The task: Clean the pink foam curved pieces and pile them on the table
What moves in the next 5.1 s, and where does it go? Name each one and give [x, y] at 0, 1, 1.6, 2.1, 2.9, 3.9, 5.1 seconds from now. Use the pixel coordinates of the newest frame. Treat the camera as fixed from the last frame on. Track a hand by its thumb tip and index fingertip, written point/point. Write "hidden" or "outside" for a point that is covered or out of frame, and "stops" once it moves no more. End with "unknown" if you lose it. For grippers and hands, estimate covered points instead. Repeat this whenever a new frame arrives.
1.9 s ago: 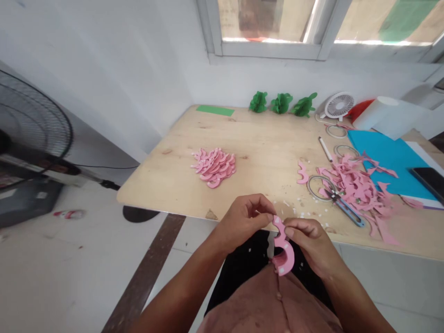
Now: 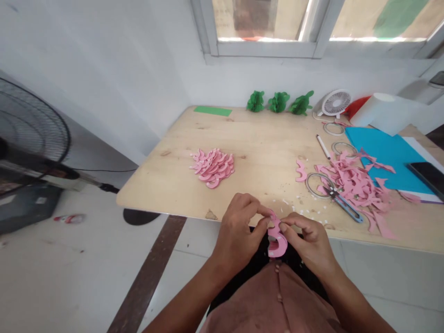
stack of pink curved foam pieces: [277, 237] [275, 234] [273, 235] [271, 235] [269, 238] [273, 242] [272, 245]
left hand: [265, 217]/[271, 218] [266, 216]/[273, 216] [261, 226]/[269, 225] [261, 227]/[269, 226] [260, 224]/[266, 228] [267, 216]/[265, 214] [276, 222]/[267, 213]
right hand: [280, 225]/[276, 233] [278, 224]/[275, 235] [276, 225]/[273, 237] [275, 225]/[273, 238] [272, 229]/[269, 240] [275, 229]/[274, 242] [279, 227]/[271, 228]

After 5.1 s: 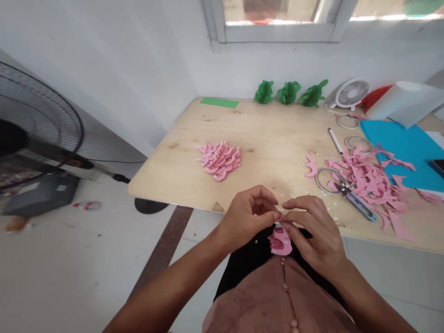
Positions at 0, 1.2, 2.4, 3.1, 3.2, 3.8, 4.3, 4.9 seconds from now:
stack of pink curved foam pieces: [282, 240] [285, 257] [282, 250] [280, 246] [280, 246] [280, 251] [282, 253] [280, 250]
left hand: [287, 217]/[277, 207] [292, 227]/[276, 212] [292, 224]/[279, 211] stops
right hand: [289, 222]/[281, 223] [293, 235]/[286, 237] [288, 226]/[286, 230] [287, 229]/[287, 232] [287, 228]/[286, 231] stops

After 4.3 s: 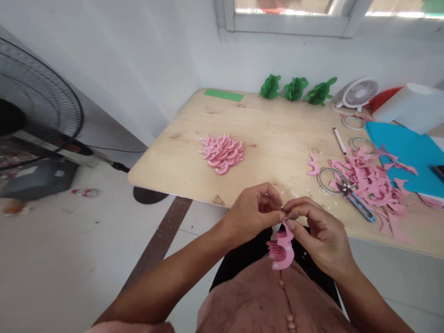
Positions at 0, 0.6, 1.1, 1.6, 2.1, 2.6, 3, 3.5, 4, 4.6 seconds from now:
stack of pink curved foam pieces: [283, 248] [281, 245] [281, 246] [284, 244] [285, 243] [281, 244] [279, 242] [280, 242] [280, 242] [280, 237]
left hand: [294, 219]/[280, 207] [292, 217]/[280, 211] [289, 219]/[280, 214] [290, 221]/[276, 212] [292, 219]/[277, 211] [287, 220]/[279, 216] [285, 221]/[280, 217] [288, 222]/[280, 216] [284, 225]/[281, 216] [280, 222]/[280, 214]
right hand: [288, 221]/[289, 223] [287, 221]/[288, 223] [285, 222]/[286, 224] [292, 228]/[286, 229] [292, 228]/[288, 229] [289, 225]/[287, 226] [289, 224]/[287, 226] [289, 223]/[287, 225] [288, 223]/[287, 224] [286, 218]/[284, 218]

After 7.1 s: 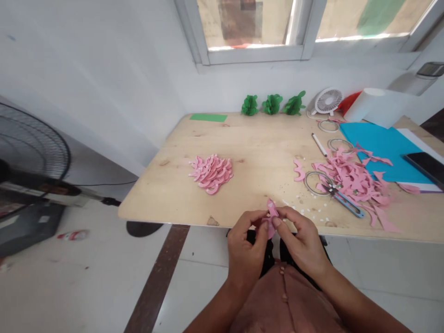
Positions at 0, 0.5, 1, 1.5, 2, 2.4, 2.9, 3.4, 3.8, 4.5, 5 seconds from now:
stack of pink curved foam pieces: [271, 219] [269, 210] [267, 205] [267, 214] [267, 219] [267, 223] [270, 223] [266, 221] [269, 226] [270, 230] [270, 223]
left hand: [267, 224]/[269, 217] [265, 218]/[269, 210] [264, 215]/[268, 204] [267, 212]/[268, 207] [268, 214]/[270, 214] [270, 215]/[271, 211] [267, 219]/[266, 215] [263, 218]/[259, 214] [268, 222]/[262, 220] [268, 224]/[265, 221] [268, 222]/[262, 209]
right hand: [275, 218]/[269, 221] [274, 217]/[263, 217] [272, 215]/[265, 220] [272, 215]/[271, 230] [272, 217]/[271, 232] [272, 217]/[269, 224] [276, 218]/[273, 224] [273, 223]/[269, 225] [274, 222]/[274, 230] [275, 221]/[270, 227] [278, 225]/[276, 232]

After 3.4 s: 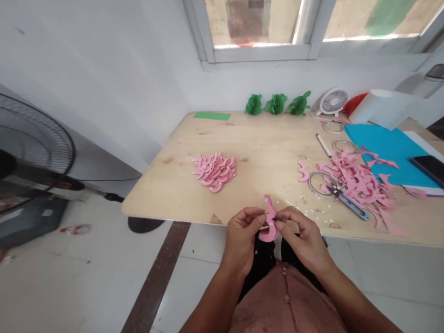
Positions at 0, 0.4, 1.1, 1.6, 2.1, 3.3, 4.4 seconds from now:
stack of pink curved foam pieces: [270, 220] [273, 225] [275, 230] [275, 222] [276, 224] [274, 226] [272, 235]
left hand: [267, 217]/[263, 213] [273, 222]/[266, 219] [272, 224]/[269, 221] [273, 221]/[266, 208] [273, 220]/[270, 211] [274, 221]/[274, 217] [274, 215]/[273, 218]
right hand: [277, 223]/[273, 224] [278, 221]/[278, 229] [279, 221]/[274, 227] [283, 224]/[280, 232] [283, 223]/[281, 232] [282, 221]/[277, 228] [280, 228]/[279, 240]

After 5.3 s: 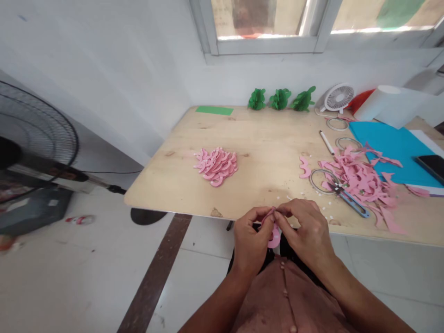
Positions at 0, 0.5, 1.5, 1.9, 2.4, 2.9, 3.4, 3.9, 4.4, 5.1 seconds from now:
right hand: [279, 212]/[278, 218] [279, 211]/[278, 217] [282, 213]/[283, 220] [309, 204]/[305, 201] [281, 220]/[279, 228] [282, 220]/[281, 228] [281, 223]/[281, 234] [280, 224]/[277, 232] [279, 228]/[276, 235] [283, 227]/[279, 233]

